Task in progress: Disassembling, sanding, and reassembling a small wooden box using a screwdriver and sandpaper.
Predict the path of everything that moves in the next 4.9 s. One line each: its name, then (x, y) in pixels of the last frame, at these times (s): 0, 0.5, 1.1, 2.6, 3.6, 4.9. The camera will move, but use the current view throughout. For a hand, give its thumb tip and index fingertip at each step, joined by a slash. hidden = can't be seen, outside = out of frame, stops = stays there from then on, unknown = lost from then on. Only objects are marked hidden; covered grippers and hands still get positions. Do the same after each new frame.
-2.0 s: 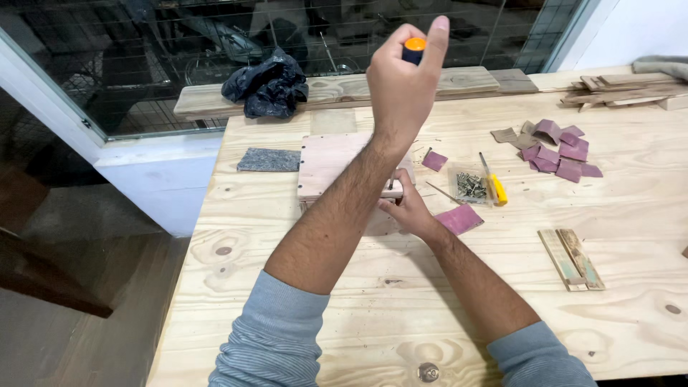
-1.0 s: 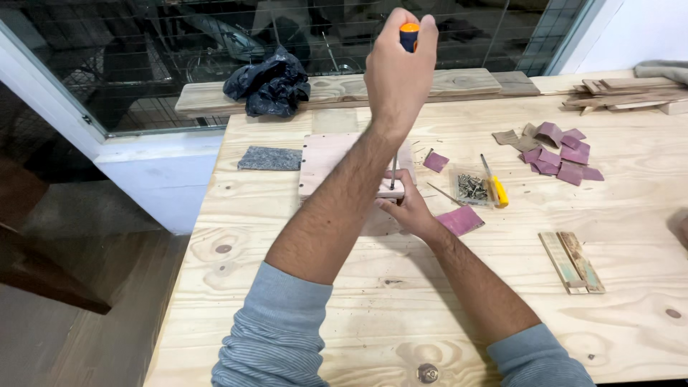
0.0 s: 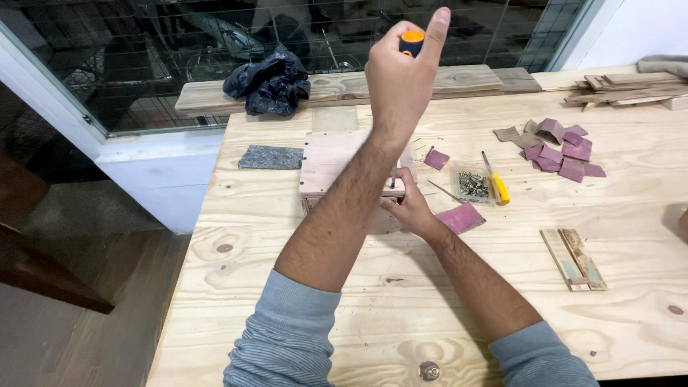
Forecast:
navy and orange screwdriver: (411, 47) (404, 114) (409, 111) (407, 110) (407, 115) (396, 110)
left hand: (435, 13)/(424, 53) (458, 34)/(439, 60) (460, 41)/(441, 61) (453, 20)/(435, 61) (456, 36)/(423, 60) (441, 34)/(410, 53)

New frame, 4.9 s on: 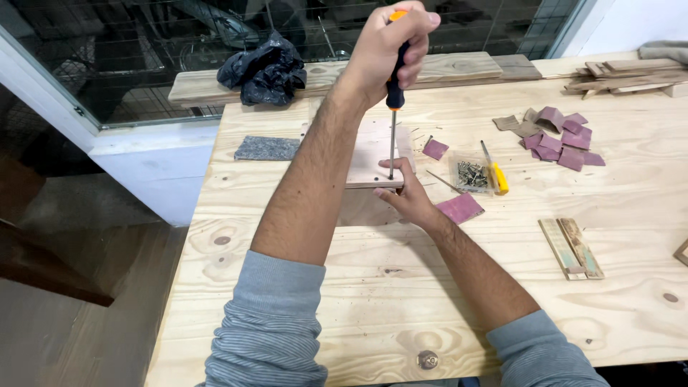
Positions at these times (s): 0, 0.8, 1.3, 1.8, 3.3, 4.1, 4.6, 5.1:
navy and orange screwdriver: (394, 98) (399, 97) (397, 96) (394, 99) (403, 96) (390, 104) (396, 98) (419, 94)
left hand: (442, 16)/(409, 37) (450, 26)/(424, 52) (428, 11)/(416, 30) (424, 20)/(432, 32) (340, 193)/(326, 161) stops
right hand: (376, 189)/(385, 165) (376, 189)/(384, 166) (378, 190)/(384, 167) (399, 195)/(386, 148) outside/(407, 33) (367, 35)/(377, 65) (391, 9)/(395, 53) outside/(424, 29)

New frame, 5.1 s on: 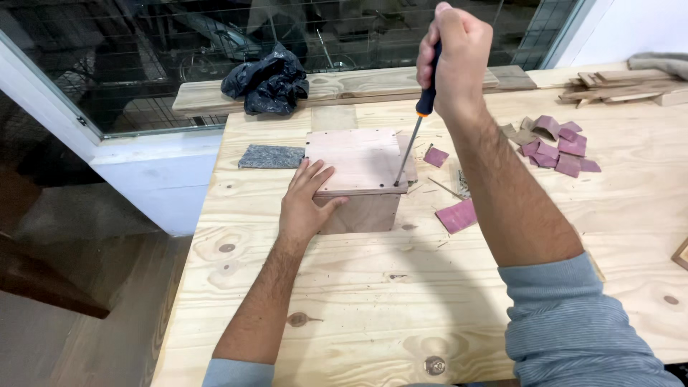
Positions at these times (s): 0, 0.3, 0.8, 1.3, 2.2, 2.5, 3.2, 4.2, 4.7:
navy and orange screwdriver: (426, 103) (421, 105) (413, 103) (420, 102) (412, 103) (417, 106) (420, 118) (414, 114) (418, 107)
right hand: (433, 11)/(432, 43) (428, 33)/(433, 62) (422, 18)/(419, 48) (440, 13)/(430, 42) (412, 25)/(407, 48) (436, 14)/(415, 46) (432, 44)/(435, 73) (429, 31)/(426, 55) (432, 24)/(426, 47)

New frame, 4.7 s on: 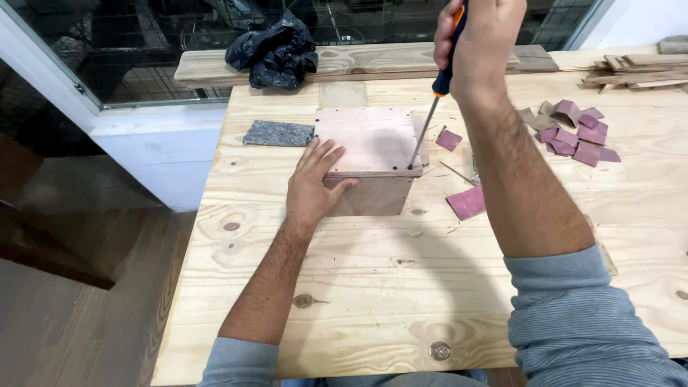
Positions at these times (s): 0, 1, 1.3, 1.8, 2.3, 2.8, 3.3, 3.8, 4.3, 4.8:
navy and orange screwdriver: (443, 83) (439, 84) (466, 71) (448, 78) (447, 87) (448, 85) (441, 90) (431, 88) (494, 113) (458, 213)
right hand: outside/(458, 14) outside/(456, 28) outside/(488, 8) outside/(488, 20) outside/(482, 34) outside/(469, 16) outside/(459, 33) outside/(439, 24) (493, 33)/(507, 23) (433, 166)/(442, 158)

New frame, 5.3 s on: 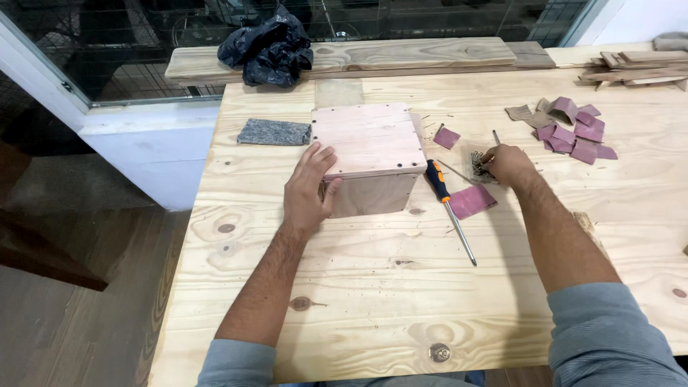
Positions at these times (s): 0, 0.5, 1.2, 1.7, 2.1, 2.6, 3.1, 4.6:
navy and orange screwdriver: (448, 207) (448, 207) (448, 207) (448, 207) (448, 207) (448, 207) (448, 207) (396, 70)
small dark screw: hidden hidden hidden (471, 125) (408, 142) (338, 159) (346, 159) (350, 164)
left hand: (344, 179)/(337, 158) (345, 177)/(339, 157) (345, 178)/(338, 158) (347, 175)/(340, 156) (353, 174)/(345, 158) (344, 160)/(347, 153) (349, 162)/(347, 160) (352, 169)/(350, 164)
right hand: (486, 167)/(484, 163) (482, 163)/(480, 160) (480, 165)/(480, 164) (481, 124)/(485, 103) (416, 146)/(416, 120) (368, 171)/(367, 150) (437, 169)/(447, 163) outside

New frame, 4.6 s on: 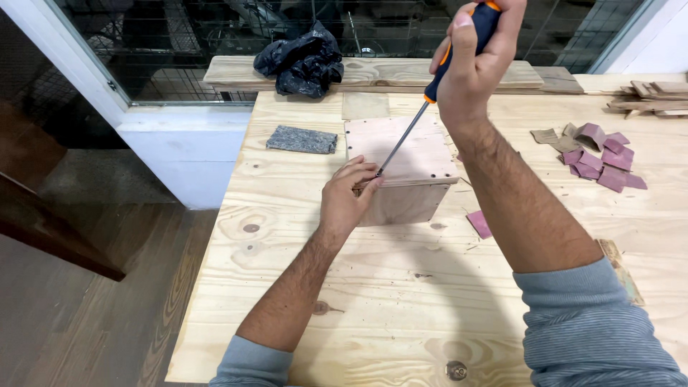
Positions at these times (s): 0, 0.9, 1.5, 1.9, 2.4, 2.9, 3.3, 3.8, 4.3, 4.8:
navy and orange screwdriver: (435, 88) (401, 98) (389, 97) (401, 92) (392, 89) (387, 90) (392, 90) (400, 90) (390, 94) (394, 95)
right hand: (469, 16)/(475, 1) (413, 24)/(413, 8) (385, 47)/(383, 5) (391, 35)/outside (381, 38)/(383, 6) (377, 46)/(376, 5) (382, 46)/(382, 5) (400, 39)/(410, 13) (379, 60)/(388, 11) (388, 58)/(399, 17)

